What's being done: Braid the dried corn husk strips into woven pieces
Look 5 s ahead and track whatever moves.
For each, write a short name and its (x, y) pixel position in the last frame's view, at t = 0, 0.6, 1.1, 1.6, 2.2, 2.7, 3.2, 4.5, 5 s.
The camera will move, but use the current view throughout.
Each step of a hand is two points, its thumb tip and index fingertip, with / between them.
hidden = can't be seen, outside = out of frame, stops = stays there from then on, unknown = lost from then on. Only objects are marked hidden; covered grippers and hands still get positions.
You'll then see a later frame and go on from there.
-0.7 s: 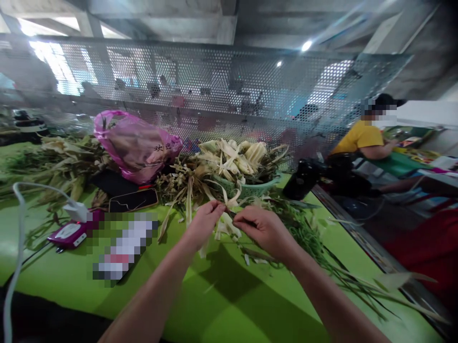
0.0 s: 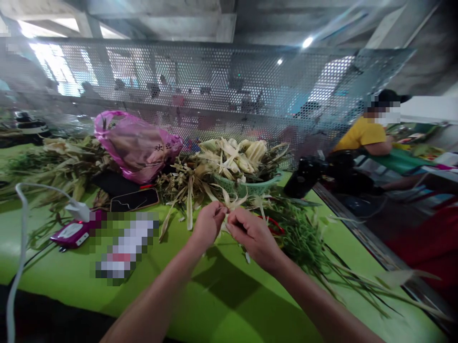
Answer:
pale corn husk strip bundle: (228, 212) (230, 218) (232, 215) (264, 249) (220, 217) (223, 217) (225, 220) (229, 223) (223, 233)
left hand: (226, 211)/(225, 217) (225, 217)/(227, 222) (225, 212)/(226, 221) (250, 243)/(251, 251) (222, 197)/(220, 203) (226, 202)/(224, 207) (227, 207)/(225, 212) (231, 223)/(239, 216) (235, 213)/(234, 213)
right hand: (229, 224)/(235, 233) (241, 212)/(236, 209) (245, 216)/(241, 215) (248, 211)/(247, 210) (236, 220)/(235, 226) (232, 214)/(235, 212) (234, 219)/(228, 210) (241, 211)/(239, 213) (239, 211)/(238, 213)

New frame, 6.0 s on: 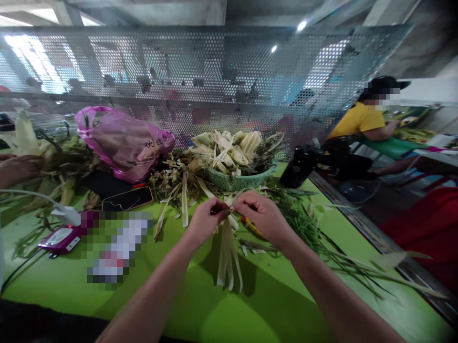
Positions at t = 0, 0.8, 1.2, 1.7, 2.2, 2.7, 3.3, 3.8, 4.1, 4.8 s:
pale corn husk strip bundle: (227, 240) (228, 238) (228, 238) (228, 238) (233, 238) (235, 236) (235, 230) (234, 231) (233, 231) (230, 246)
left hand: (230, 212)/(228, 211) (228, 212)/(224, 209) (222, 215)/(226, 209) (220, 210)/(228, 208) (222, 211)/(230, 209) (222, 211)/(229, 208) (229, 208)/(225, 207) (228, 206)/(223, 206) (228, 204)/(222, 205) (230, 213)/(225, 210)
right hand: (234, 206)/(234, 211) (236, 213)/(233, 214) (235, 212)/(231, 212) (233, 210)/(228, 208) (234, 211)/(231, 210) (234, 211)/(231, 207) (242, 208)/(244, 207) (237, 209)/(234, 208) (235, 206)/(238, 208) (232, 217)/(236, 222)

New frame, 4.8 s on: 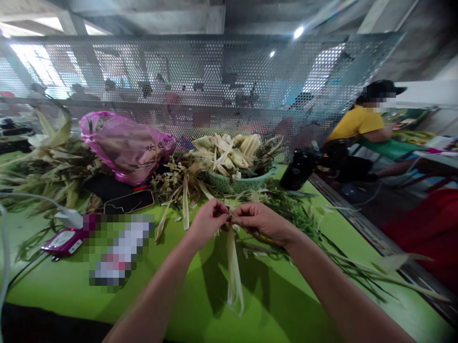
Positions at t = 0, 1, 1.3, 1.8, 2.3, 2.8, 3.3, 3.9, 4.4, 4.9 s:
right hand: (233, 219)/(237, 224) (234, 211)/(236, 219) (235, 210)/(235, 220) (234, 217)/(235, 222) (234, 210)/(237, 223) (236, 207)/(241, 218) (232, 213)/(231, 206) (232, 213)/(232, 215) stops

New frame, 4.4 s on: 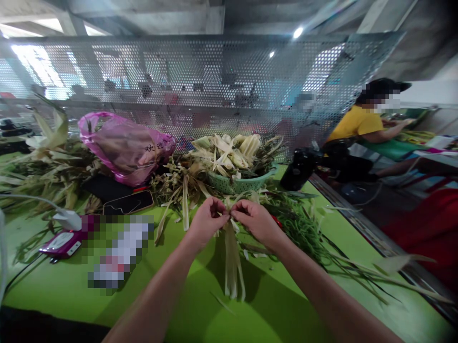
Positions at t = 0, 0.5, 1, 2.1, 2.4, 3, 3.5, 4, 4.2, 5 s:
pale corn husk strip bundle: (230, 241) (230, 241) (232, 241) (229, 227) (228, 224) (225, 227) (222, 227) (224, 229) (224, 229) (219, 233)
left hand: (229, 215)/(224, 209) (224, 214)/(227, 211) (232, 216)/(230, 217) (222, 203)/(221, 205) (219, 201)/(217, 204) (218, 200)/(215, 204) (224, 204)/(222, 206) (229, 208)/(223, 201) (232, 208)/(228, 208) (229, 211)/(223, 209)

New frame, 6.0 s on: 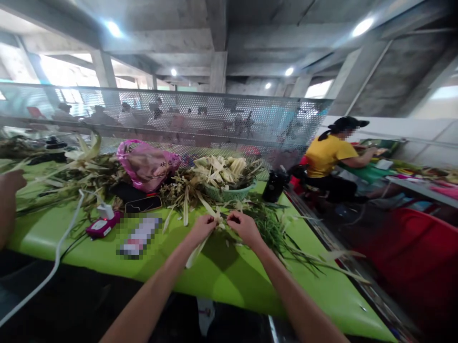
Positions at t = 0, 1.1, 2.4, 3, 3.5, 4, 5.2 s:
pale corn husk strip bundle: (207, 234) hidden (195, 242) (196, 244) (197, 239) (198, 242) (198, 249)
scissors with red and yellow handles: (247, 221) (247, 221) (241, 215) (266, 214) (238, 246) (226, 258) (218, 248)
right hand: (230, 221)/(228, 222) (261, 244)/(260, 237) (243, 222)/(239, 209) (273, 207)/(264, 199) (235, 252)/(234, 234) (223, 263)/(222, 247) (219, 253)/(219, 239)

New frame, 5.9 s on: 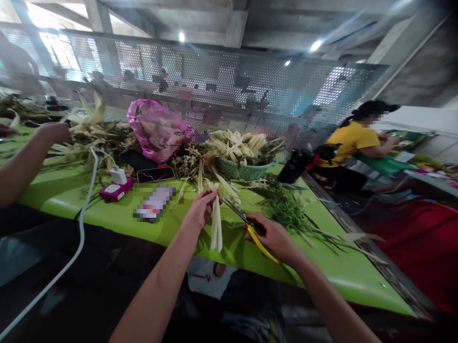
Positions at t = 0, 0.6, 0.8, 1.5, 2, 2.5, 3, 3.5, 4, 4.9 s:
pale corn husk strip bundle: (216, 214) (218, 218) (218, 219) (218, 211) (218, 214) (226, 211) (235, 201) (253, 202) (241, 185) (237, 190)
scissors with red and yellow handles: (250, 225) (245, 218) (244, 218) (272, 206) (282, 209) stops
left hand: (217, 193)/(215, 192) (222, 197)/(217, 195) (223, 197)/(218, 196) (216, 193)/(212, 192) (217, 194)/(213, 192) (218, 193)/(213, 191) (211, 189)/(204, 186) (241, 211)/(241, 213) (236, 199)/(235, 206) (227, 196)/(224, 198)
right hand: (246, 233)/(244, 219) (241, 226)/(241, 211) (241, 224)/(239, 211) (275, 211)/(274, 199) (252, 222)/(251, 206) (256, 208)/(252, 206) (255, 214)/(251, 211) (283, 194)/(275, 188) (260, 207)/(256, 204) (243, 226)/(233, 225)

